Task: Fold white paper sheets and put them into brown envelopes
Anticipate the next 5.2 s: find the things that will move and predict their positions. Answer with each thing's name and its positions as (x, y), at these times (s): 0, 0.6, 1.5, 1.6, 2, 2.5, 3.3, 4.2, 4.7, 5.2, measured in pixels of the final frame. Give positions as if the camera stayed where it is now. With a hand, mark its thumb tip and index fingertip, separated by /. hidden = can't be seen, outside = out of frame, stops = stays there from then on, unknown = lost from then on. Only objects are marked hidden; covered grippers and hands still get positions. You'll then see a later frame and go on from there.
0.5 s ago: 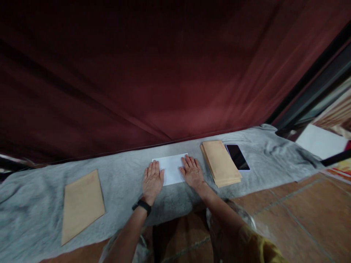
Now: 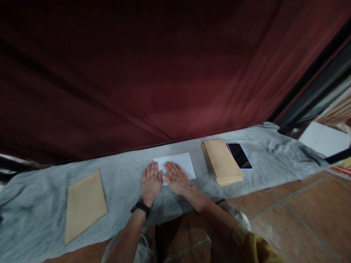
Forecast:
folded white paper sheet: (173, 169) (172, 169) (172, 169) (172, 170) (173, 170) (172, 169) (173, 169) (173, 171) (177, 176) (177, 178)
left hand: (160, 173)/(156, 164) (160, 173)/(156, 163) (177, 182)/(170, 170) (173, 185)/(166, 172) (176, 190)/(171, 176) (180, 195)/(181, 184) (176, 200)/(173, 185) (164, 205)/(160, 189) (176, 197)/(173, 183) (178, 200)/(174, 186)
right hand: (165, 176)/(166, 165) (178, 170)/(180, 160) (183, 169)/(185, 158) (183, 169)/(185, 158) (182, 169)/(185, 158) (168, 181)/(166, 171) (186, 161)/(185, 154) (185, 163)/(185, 161) unknown

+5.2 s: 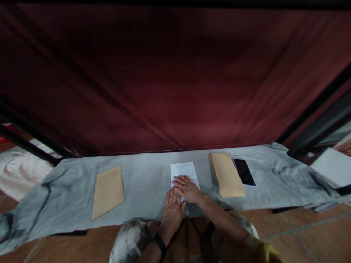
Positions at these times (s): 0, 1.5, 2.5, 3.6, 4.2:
left hand: (183, 202)/(181, 189) (180, 178)/(177, 168) (183, 209)/(181, 193) (179, 213)/(176, 196) (188, 205)/(184, 190)
right hand: (176, 189)/(172, 183) (191, 177)/(193, 168) (193, 194)/(193, 182) (186, 211)/(184, 197) (198, 211)/(196, 196)

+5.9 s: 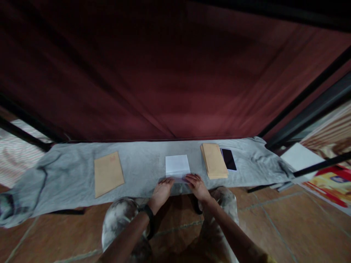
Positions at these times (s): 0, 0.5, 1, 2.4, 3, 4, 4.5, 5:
left hand: (168, 186)/(175, 183) (166, 183)/(167, 184) (166, 176)/(166, 178) (177, 190)/(178, 177) (179, 190)/(178, 177) (182, 189)/(182, 175) (181, 184)/(181, 171) (180, 181)/(181, 170)
right hand: (188, 184)/(183, 179) (188, 181)/(186, 181) (188, 175)/(188, 175) (187, 172)/(188, 172) (188, 174)/(187, 171) (188, 171)/(188, 169) (187, 167)/(187, 166) (187, 166)/(188, 166)

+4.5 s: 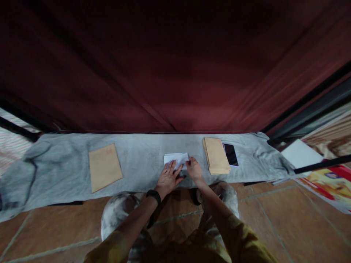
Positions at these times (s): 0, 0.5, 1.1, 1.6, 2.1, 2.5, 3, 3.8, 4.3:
left hand: (182, 179)/(182, 166) (181, 176)/(182, 164) (176, 174)/(180, 165) (171, 171)/(170, 160) (177, 164)/(174, 155) (170, 165)/(166, 155) (165, 165)/(166, 156) (175, 169)/(173, 158) (171, 178)/(167, 166)
right hand: (188, 162)/(188, 160) (188, 161)/(189, 160) (176, 166)/(173, 160) (180, 166)/(181, 158) (182, 166)/(183, 157) (182, 166)/(184, 157) (166, 165)/(168, 156) (183, 163)/(185, 155) (183, 163)/(185, 155)

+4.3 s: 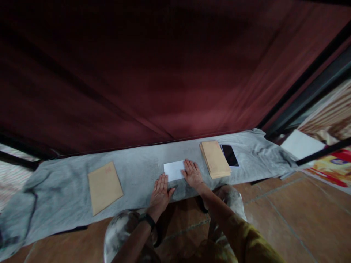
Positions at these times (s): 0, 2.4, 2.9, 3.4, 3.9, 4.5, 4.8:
left hand: (173, 188)/(167, 176) (166, 181)/(163, 182) (175, 185)/(172, 176) (178, 190)/(172, 177) (188, 176)/(186, 167) (174, 177)/(170, 167) (170, 183)/(168, 172)
right hand: (183, 172)/(184, 162) (169, 186)/(168, 177) (170, 192)/(165, 181) (182, 186)/(181, 175) stops

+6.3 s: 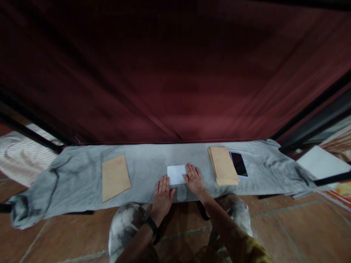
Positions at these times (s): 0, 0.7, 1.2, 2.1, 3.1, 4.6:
left hand: (174, 190)/(171, 177) (178, 195)/(174, 182) (182, 184)/(180, 174) (183, 186)/(185, 175) (176, 193)/(170, 179) (184, 201)/(184, 186)
right hand: (185, 176)/(186, 166) (185, 176)/(186, 167) (185, 176)/(186, 167) (192, 180)/(191, 170) (186, 193)/(185, 181) (180, 189)/(176, 181)

